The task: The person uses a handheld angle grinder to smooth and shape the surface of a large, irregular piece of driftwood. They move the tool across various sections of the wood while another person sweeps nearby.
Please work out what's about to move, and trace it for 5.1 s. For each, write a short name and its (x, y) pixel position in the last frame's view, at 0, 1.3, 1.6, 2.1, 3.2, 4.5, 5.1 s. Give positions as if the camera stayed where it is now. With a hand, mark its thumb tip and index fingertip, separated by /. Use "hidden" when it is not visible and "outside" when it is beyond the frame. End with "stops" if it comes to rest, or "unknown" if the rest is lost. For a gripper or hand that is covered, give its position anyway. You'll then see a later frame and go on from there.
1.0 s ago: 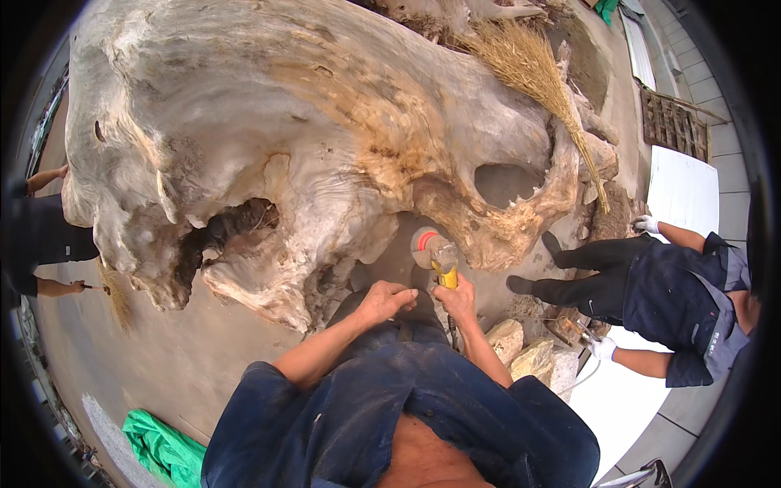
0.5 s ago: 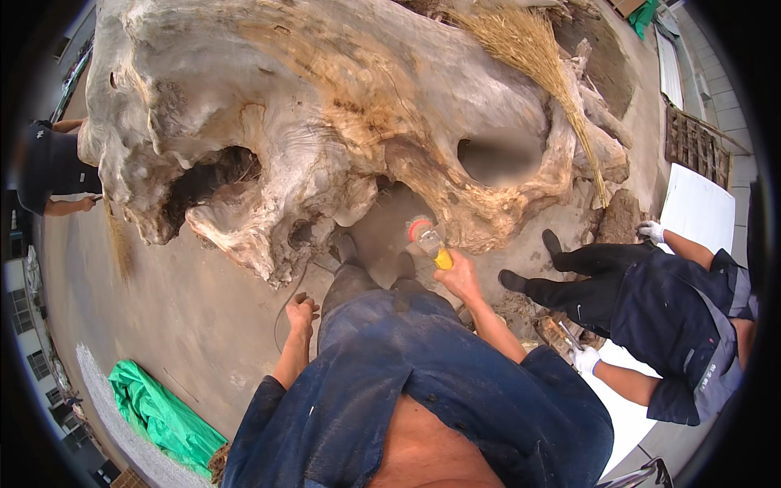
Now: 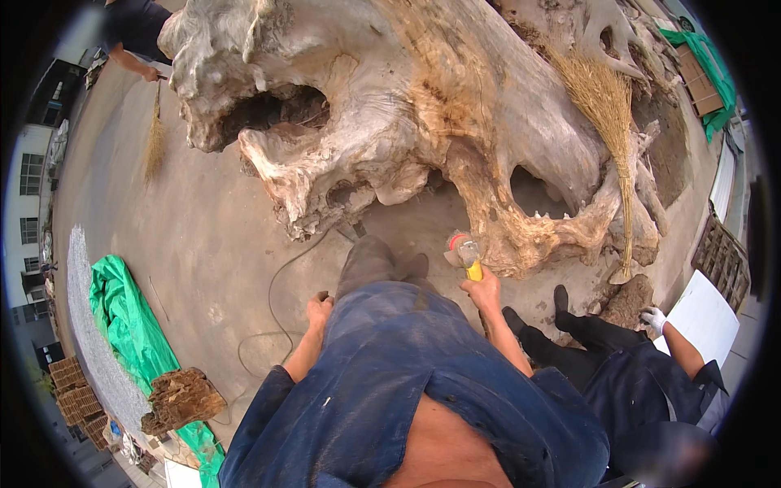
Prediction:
yellow angle grinder: (469, 256) (414, 276) (408, 280) (427, 278) (443, 288) (450, 307) (456, 309)
left hand: (330, 298)/(326, 292) (290, 299)/(299, 292) (285, 306)/(293, 299) (299, 292)/(305, 287) (335, 232)/(339, 221) (402, 124)/(415, 101) (413, 108)/(447, 91)
right hand: (464, 282)/(471, 274) (401, 303)/(409, 298) (395, 305)/(404, 298) (417, 304)/(427, 297) (426, 306)/(433, 306) (432, 323)/(442, 322) (438, 323)/(448, 322)

